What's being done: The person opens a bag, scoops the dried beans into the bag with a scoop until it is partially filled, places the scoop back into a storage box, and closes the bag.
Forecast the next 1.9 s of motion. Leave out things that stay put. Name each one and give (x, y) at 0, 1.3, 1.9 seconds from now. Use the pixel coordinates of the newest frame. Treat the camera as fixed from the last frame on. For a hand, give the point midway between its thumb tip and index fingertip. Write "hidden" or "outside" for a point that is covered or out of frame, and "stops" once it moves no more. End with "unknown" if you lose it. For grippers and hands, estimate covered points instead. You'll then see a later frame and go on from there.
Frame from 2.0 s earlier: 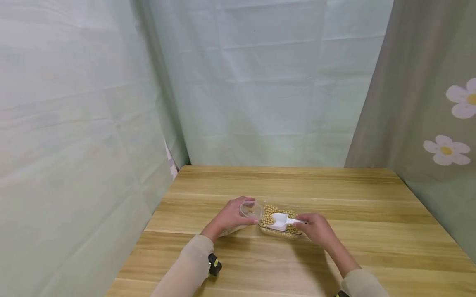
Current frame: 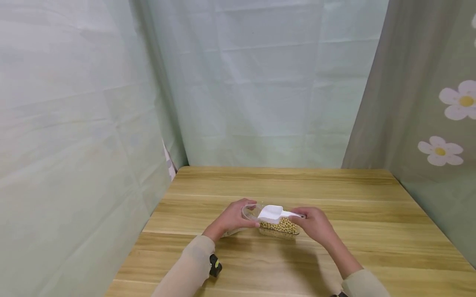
white plastic scoop: (274, 214) (289, 221) (281, 218)
right hand: (281, 217) (291, 224) (284, 222)

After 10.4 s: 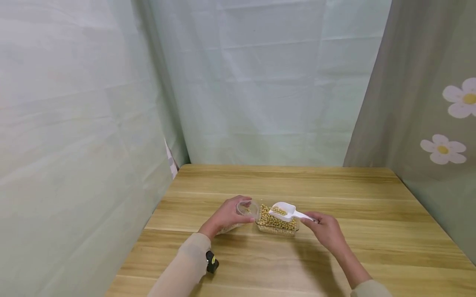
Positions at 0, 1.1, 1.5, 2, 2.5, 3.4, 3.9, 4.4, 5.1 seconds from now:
white plastic scoop: (287, 212) (270, 210) (288, 217) (287, 221) (277, 216) (287, 213) (271, 211) (265, 210) (289, 219)
right hand: (294, 217) (277, 214) (296, 222) (291, 224) (281, 220) (293, 217) (278, 214) (271, 213) (297, 221)

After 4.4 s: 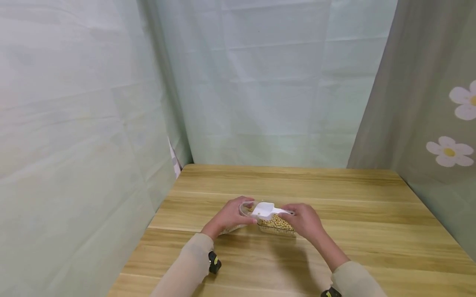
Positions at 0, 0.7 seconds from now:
white plastic scoop: (267, 210) (291, 221)
right hand: (272, 214) (299, 222)

